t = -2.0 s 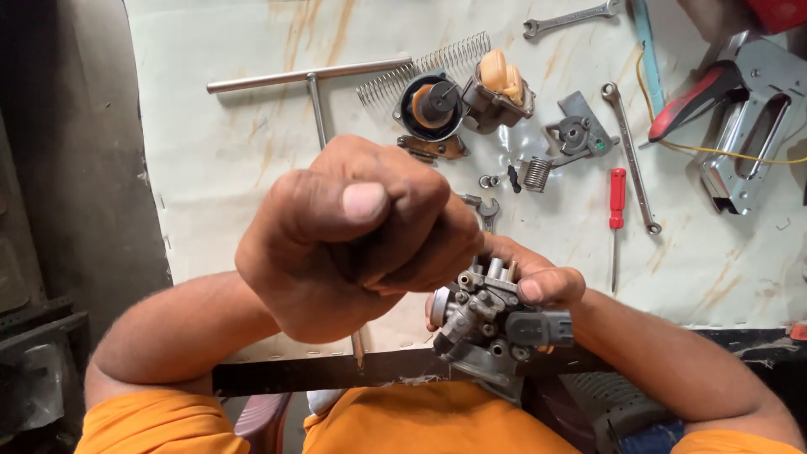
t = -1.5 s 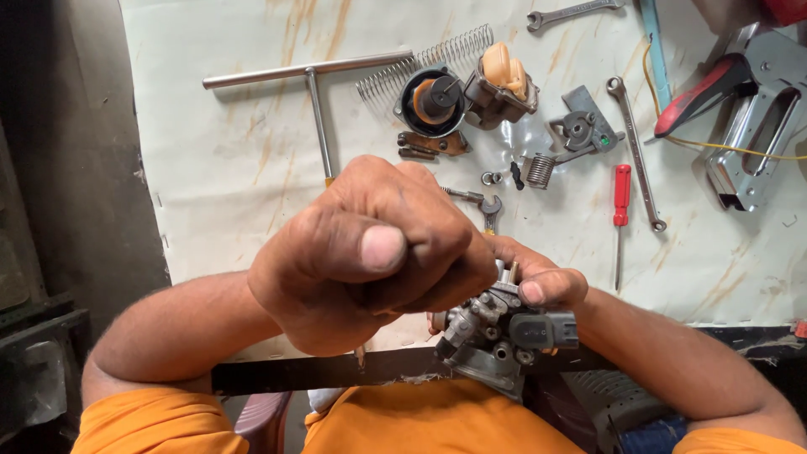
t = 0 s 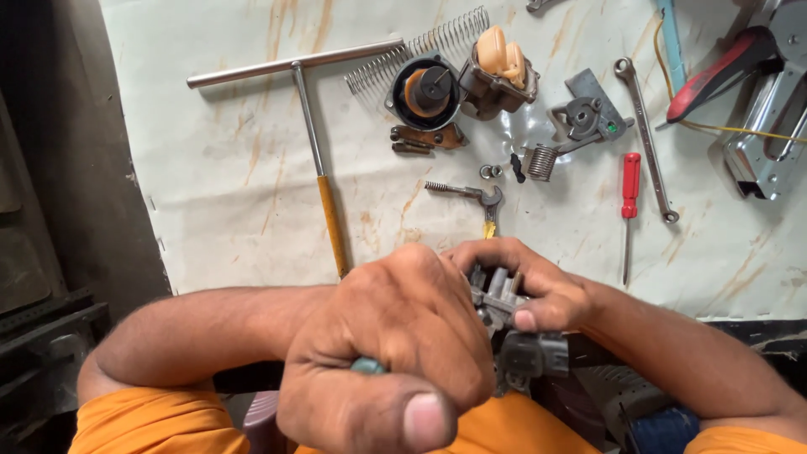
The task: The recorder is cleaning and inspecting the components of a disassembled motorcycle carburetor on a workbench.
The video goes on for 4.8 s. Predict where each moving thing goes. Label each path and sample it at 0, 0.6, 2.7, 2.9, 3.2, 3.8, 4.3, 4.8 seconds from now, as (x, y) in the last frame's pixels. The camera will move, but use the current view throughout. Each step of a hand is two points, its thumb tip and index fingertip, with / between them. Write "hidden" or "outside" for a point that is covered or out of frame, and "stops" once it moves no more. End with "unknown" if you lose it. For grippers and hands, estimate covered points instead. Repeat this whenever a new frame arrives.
metal carburetor body: (507, 328) (498, 326) (479, 355) (474, 356) (472, 357) (484, 366) (524, 359) (518, 338)
T-handle wrench with yellow grip: (327, 202) (327, 202) (327, 202) (327, 202) (327, 201) (279, 232) (221, 197) (223, 187)
green-handled screwdriver: (368, 367) hidden hidden hidden (269, 36) stops
left hand: (429, 408)/(363, 389) (332, 317)/(375, 365) unknown
right hand: (520, 322)/(454, 290) (525, 315)/(459, 289) (508, 344)/(443, 311) (506, 346)/(438, 309) (510, 345)/(430, 300) (529, 356)/(442, 310) (568, 313)/(465, 309) (551, 277)/(458, 282)

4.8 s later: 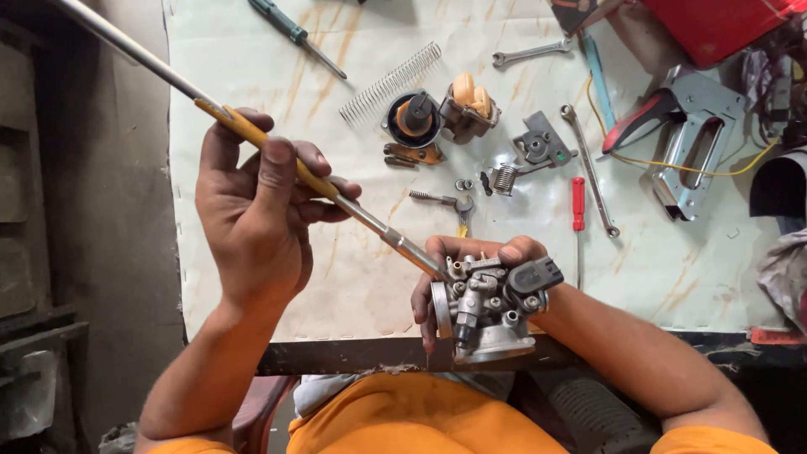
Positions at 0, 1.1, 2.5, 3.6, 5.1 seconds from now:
metal carburetor body: (487, 308) (473, 299) (484, 325) (471, 346) (452, 320)
T-handle wrench with yellow grip: (267, 149) (274, 153) (313, 323) (348, 314) (293, 233)
left hand: (271, 145)/(270, 122) (296, 171)/(281, 138) (364, 258)/(255, 135) (374, 256)/(325, 170) (50, 30)/(86, 62)
right hand: (510, 252)/(437, 264) (493, 250)/(430, 262) (517, 285)/(440, 271) (485, 318)/(457, 314) (457, 300)/(426, 284)

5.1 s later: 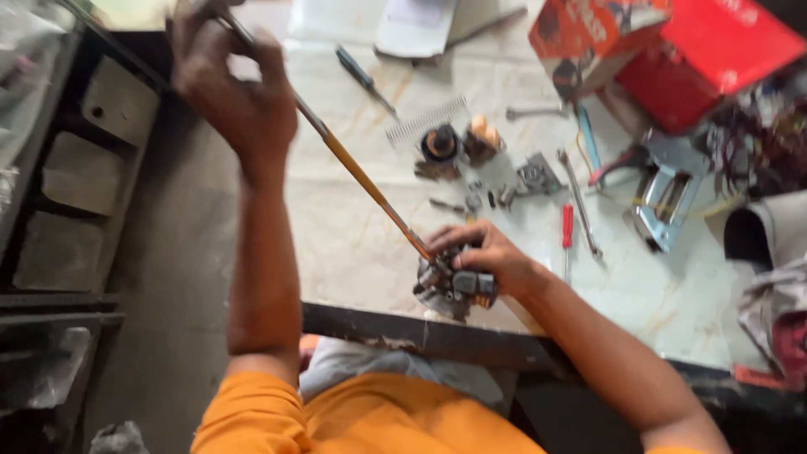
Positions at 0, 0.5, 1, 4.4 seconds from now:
metal carburetor body: (451, 284) (464, 270) (466, 269) (446, 261)
T-handle wrench with yellow grip: (351, 166) (345, 192) (320, 215) hidden
left hand: (253, 29)/(256, 53) (175, 53)/(153, 26) (146, 103)/(152, 106) unknown
right hand: (456, 266)/(432, 254) (476, 247)/(444, 233) (477, 243)/(448, 246) (451, 245)/(430, 239)

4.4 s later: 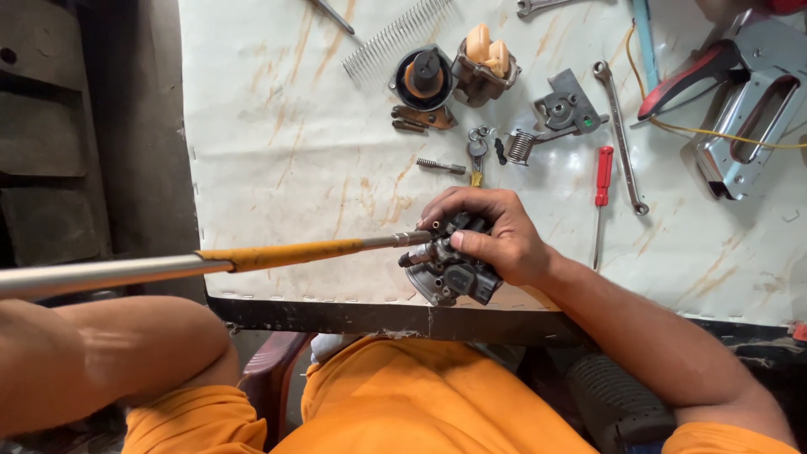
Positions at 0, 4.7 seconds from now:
right hand: (457, 242)/(431, 229) (472, 233)/(441, 222)

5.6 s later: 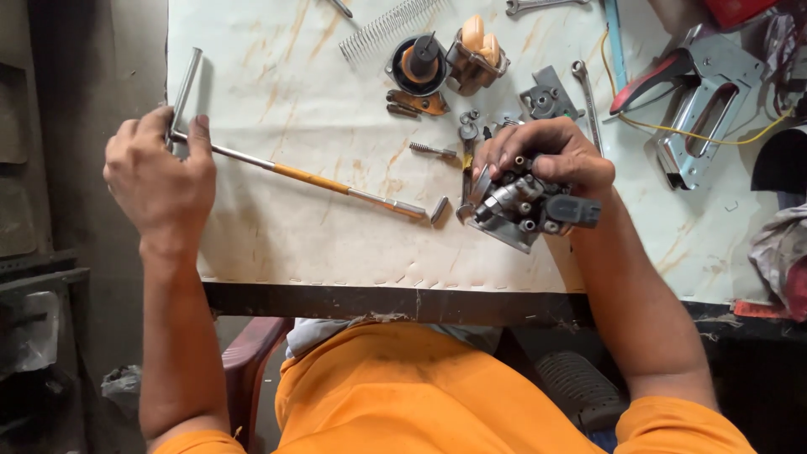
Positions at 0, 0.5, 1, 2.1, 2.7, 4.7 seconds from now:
metal carburetor body: (523, 206) (507, 209) (511, 204) (506, 218) (503, 222) (486, 231)
left hand: (203, 124)/(172, 121) (445, 221)/(433, 210) (429, 217)/(441, 195) (485, 220)/(499, 201) (485, 230)/(503, 200) unknown
right hand: (544, 172)/(512, 169) (551, 158)/(488, 171) (561, 154)/(495, 160) (539, 175)/(479, 175) (524, 186)/(478, 176) (488, 198)/(461, 188)

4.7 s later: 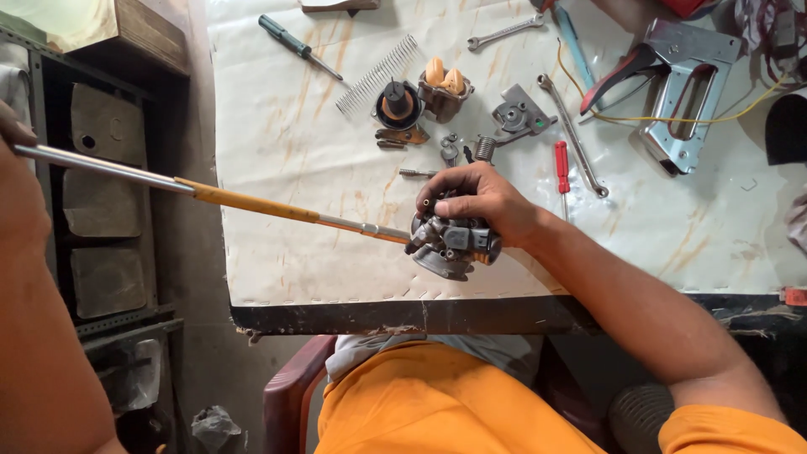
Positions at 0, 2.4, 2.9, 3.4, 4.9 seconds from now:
T-handle wrench with yellow grip: hidden (301, 216) (343, 263) (341, 301) (310, 246)
right hand: (442, 211)/(424, 207) (438, 212)/(424, 205) (449, 229)/(431, 222) (447, 223)/(432, 217) (452, 215)/(436, 212)

